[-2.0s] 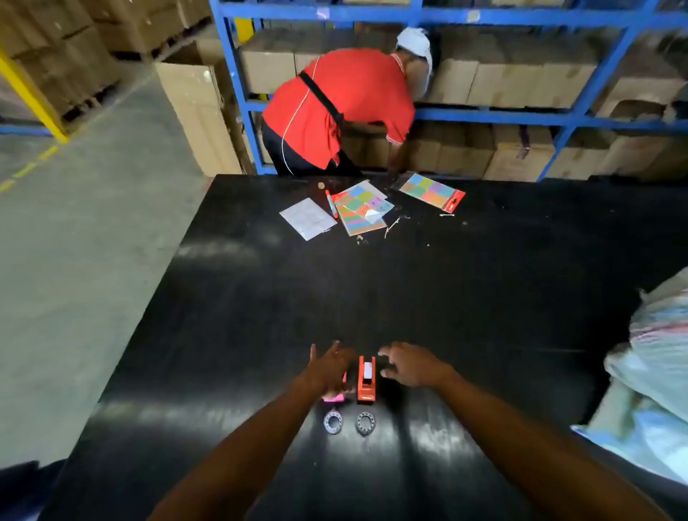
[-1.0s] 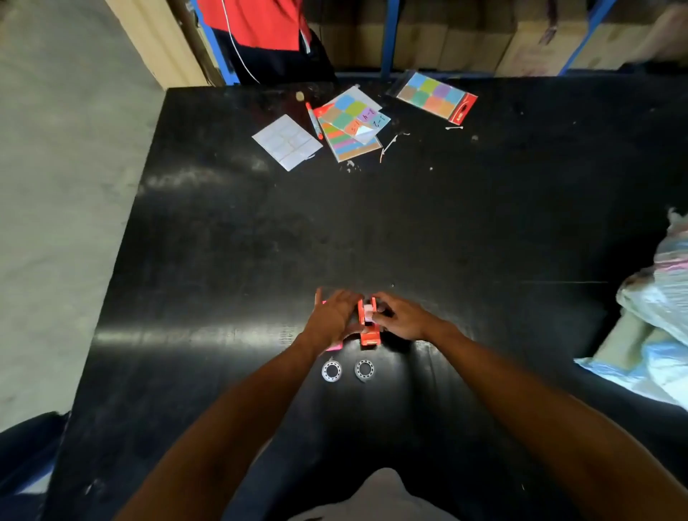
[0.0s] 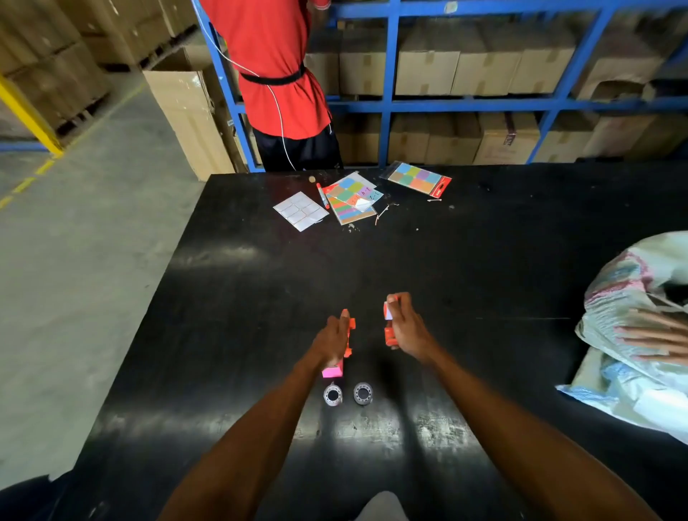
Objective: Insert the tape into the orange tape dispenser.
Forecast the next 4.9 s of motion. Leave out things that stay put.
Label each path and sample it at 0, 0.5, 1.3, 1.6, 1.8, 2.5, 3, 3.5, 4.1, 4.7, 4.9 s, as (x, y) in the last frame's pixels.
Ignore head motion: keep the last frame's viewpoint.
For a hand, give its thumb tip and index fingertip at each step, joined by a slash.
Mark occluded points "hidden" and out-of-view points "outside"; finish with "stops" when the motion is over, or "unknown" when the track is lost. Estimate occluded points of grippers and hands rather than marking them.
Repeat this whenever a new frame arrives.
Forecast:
orange tape dispenser main body: (391, 327) (395, 332) (393, 338) (398, 346) (398, 357) (405, 374) (407, 369) (405, 368) (399, 377) (393, 386) (394, 387)
orange tape dispenser side half: (349, 334) (365, 350) (364, 350) (363, 359) stops
empty white tape core: (387, 312) (392, 318) (390, 327) (394, 334) (394, 342) (367, 397) (376, 426) stops
clear tape roll: (363, 393) (363, 393) (363, 393) (363, 393) (363, 393) (363, 393) (363, 393) (366, 396) (376, 395) (380, 379) (384, 381)
left hand: (346, 328)/(340, 320) (372, 339)/(354, 343) (371, 338)/(352, 341) (379, 326)/(375, 338) (388, 344)/(389, 339) (372, 408)/(370, 393) (378, 432)/(369, 414) (363, 407)/(369, 386) (379, 408)/(373, 386) (384, 386)/(377, 380) (383, 381)/(377, 373)
right hand: (388, 295)/(390, 307) (398, 305)/(391, 310) (399, 314)/(389, 316) (403, 323)/(395, 325) (403, 334)/(395, 335) (413, 350)/(404, 354) (412, 344)/(405, 351) (409, 343)/(404, 353) (399, 355)/(394, 361) (386, 359)/(377, 365) (388, 359)/(379, 365)

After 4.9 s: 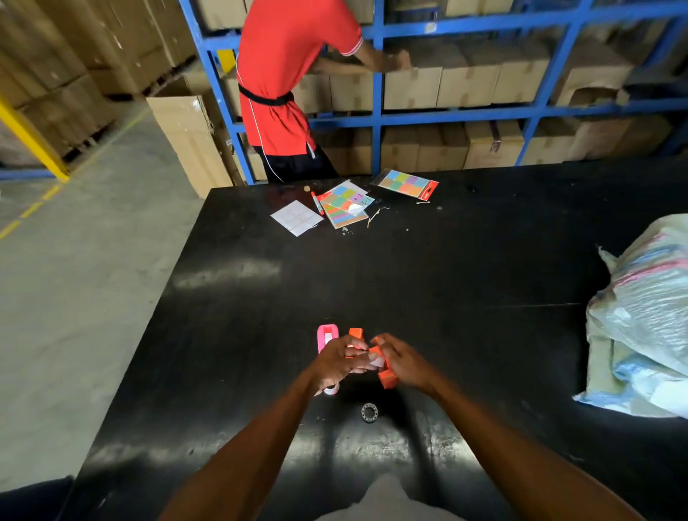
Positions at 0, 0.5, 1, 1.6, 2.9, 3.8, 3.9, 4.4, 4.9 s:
orange tape dispenser main body: (385, 366) (384, 361) (381, 357) (378, 351) (396, 334) (378, 335) (377, 335) (369, 328) (359, 330)
orange tape dispenser side half: (356, 336) (356, 336) (356, 336) (356, 336) (379, 327) (368, 332) (367, 332) (359, 325) (350, 326)
clear tape roll: (375, 361) (370, 353) (372, 346) (374, 336) (393, 323) (375, 322) (374, 320) (365, 315) (357, 317)
left hand: (374, 360)/(368, 353) (372, 338)/(370, 346) (370, 338)/(369, 338) (361, 327)/(361, 333) (381, 324)/(389, 329) (370, 322)/(378, 330) (370, 320)/(378, 330) (364, 319)/(378, 324) (351, 316)/(365, 323)
right hand: (379, 341)/(370, 348) (378, 334)/(370, 343) (379, 334)/(369, 343) (381, 329)/(369, 335) (401, 314)/(392, 316) (381, 311)/(368, 317) (380, 311)/(366, 316) (377, 304)/(363, 302) (358, 329)/(356, 305)

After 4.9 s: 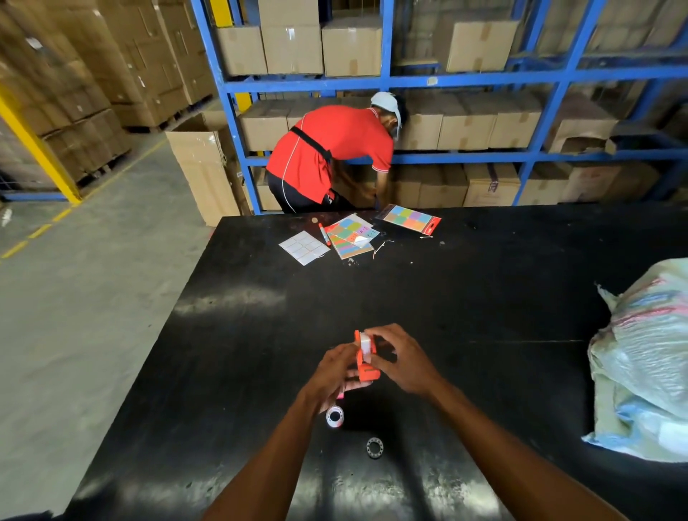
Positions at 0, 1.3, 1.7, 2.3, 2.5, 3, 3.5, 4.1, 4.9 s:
orange tape dispenser main body: (368, 359) (366, 361) (365, 358) (364, 359) (365, 358) (364, 356) (365, 356) (365, 354) (357, 348)
orange tape dispenser side half: (359, 354) (356, 357) (356, 353) (355, 354) (356, 354) (355, 352) (357, 351) (355, 349) (347, 344)
clear tape roll: (367, 346) (366, 343) (366, 342) (363, 344) (364, 344) (364, 340) (367, 340) (366, 338) (355, 333)
left hand: (360, 344)/(374, 352) (357, 345)/(367, 350) (358, 339)/(367, 347) (356, 342)/(366, 349) (358, 341)/(366, 348) (355, 338)/(365, 345) (358, 338)/(366, 343) (355, 338)/(364, 344) (349, 335)/(358, 343)
right hand: (367, 358)/(365, 334) (363, 349)/(360, 327) (366, 348)/(361, 332) (365, 346)/(360, 336) (366, 340)/(361, 333) (364, 348)/(358, 326) (365, 348)/(363, 332) (365, 344)/(361, 331) (362, 334)/(362, 336)

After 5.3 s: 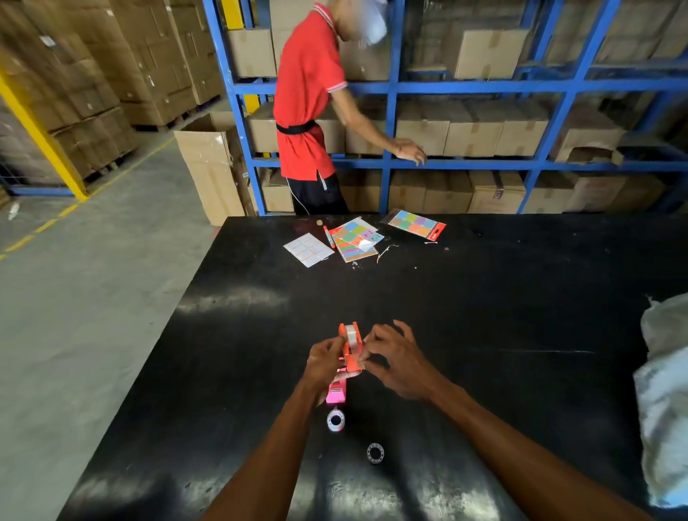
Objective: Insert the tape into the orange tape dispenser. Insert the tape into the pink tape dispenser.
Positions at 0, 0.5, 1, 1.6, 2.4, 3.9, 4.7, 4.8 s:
orange tape dispenser main body: (353, 349) (361, 353) (366, 352) (381, 375) (384, 378) (376, 376) stops
orange tape dispenser side half: (344, 346) (351, 349) (356, 350) (374, 377) (376, 381) hidden hidden hidden
clear tape roll: (351, 336) (358, 340) (362, 341) (379, 373) stops
empty white tape core: hidden hidden hidden (336, 373) (336, 373) (337, 371) (345, 360) (344, 360)
left hand: (344, 338)/(357, 349) (351, 343)/(364, 354) (354, 345)/(366, 350) (376, 375)/(387, 373) (370, 384)/(373, 381) (338, 393)/(329, 352) (339, 400)/(329, 356) (336, 403)/(329, 350)
right hand: (363, 362)/(362, 362) (365, 378)/(364, 376) (387, 354)/(383, 348) (383, 372)/(387, 382) (390, 369)/(392, 378) (336, 382)/(341, 371) (340, 371)/(346, 360) (340, 370)/(345, 361)

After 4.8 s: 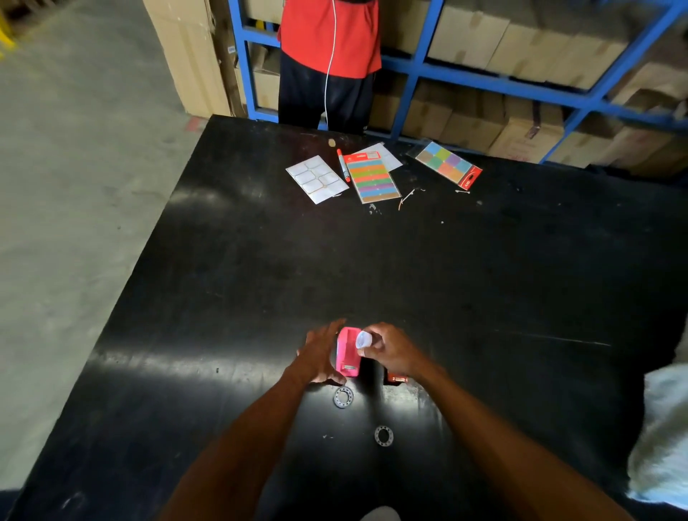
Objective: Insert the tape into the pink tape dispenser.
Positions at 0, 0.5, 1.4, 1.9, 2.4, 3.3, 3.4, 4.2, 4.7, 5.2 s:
clear tape roll: (343, 397) (343, 397) (343, 397) (343, 397) (343, 397) (343, 397) (343, 397) (346, 398) (354, 394) (357, 392)
empty white tape core: (363, 341) (355, 383) (345, 436) (345, 436) (348, 432) (360, 426) stops
small clear plastic spindle: hidden hidden hidden hidden hidden (343, 419) (340, 415) (331, 404) (337, 396) (342, 395)
left hand: (349, 386)/(343, 322) (343, 382)/(350, 384) (342, 446)/(339, 436) (350, 425)/(340, 429) (348, 427)/(327, 424) (341, 416)/(341, 421) (338, 411)/(335, 412) (333, 401)/(330, 404) (340, 398)/(338, 402) (339, 397)/(340, 399)
right hand: (358, 353)/(363, 339) (353, 395)/(354, 377) (335, 444)/(343, 429) (339, 435)/(349, 427) (344, 437)/(351, 427) (357, 436)/(361, 416) (347, 442)/(359, 415) (349, 411)/(347, 392) (347, 407)/(352, 389) (351, 398)/(361, 391)

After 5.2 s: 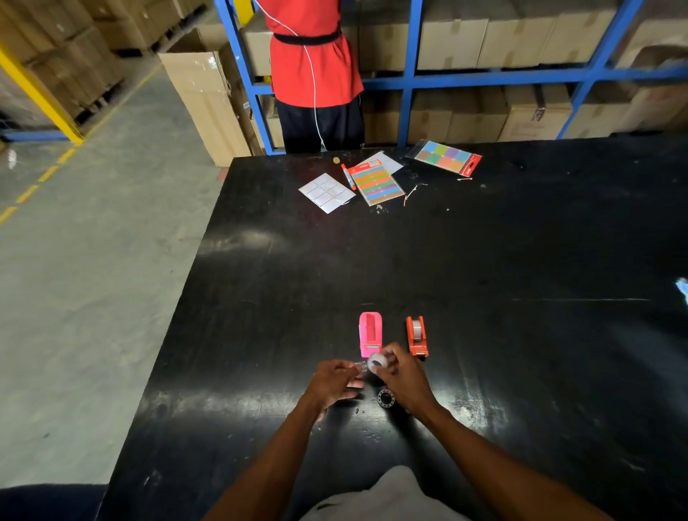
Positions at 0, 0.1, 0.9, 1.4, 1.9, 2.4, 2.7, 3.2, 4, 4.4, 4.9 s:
clear tape roll: (377, 363) (376, 362) (365, 360) (368, 360) (370, 357) (369, 360) (370, 359) (375, 337) (372, 327) stops
left hand: (360, 367)/(361, 371) (361, 367)/(362, 370) (360, 364)/(365, 365) (362, 361)/(365, 364) (366, 354)/(370, 359) (362, 362)/(366, 365) (365, 354)/(369, 363) (364, 348)/(367, 347) (364, 338)/(360, 320) stops
right hand: (371, 367)/(379, 360) (370, 367)/(378, 360) (369, 366)/(370, 363) (366, 370)/(371, 350) (370, 361)/(370, 348) (368, 369)/(368, 352) (369, 367)/(370, 353) (375, 346)/(376, 329) (370, 332)/(371, 319) (370, 329)/(371, 319) (374, 327)/(372, 318)

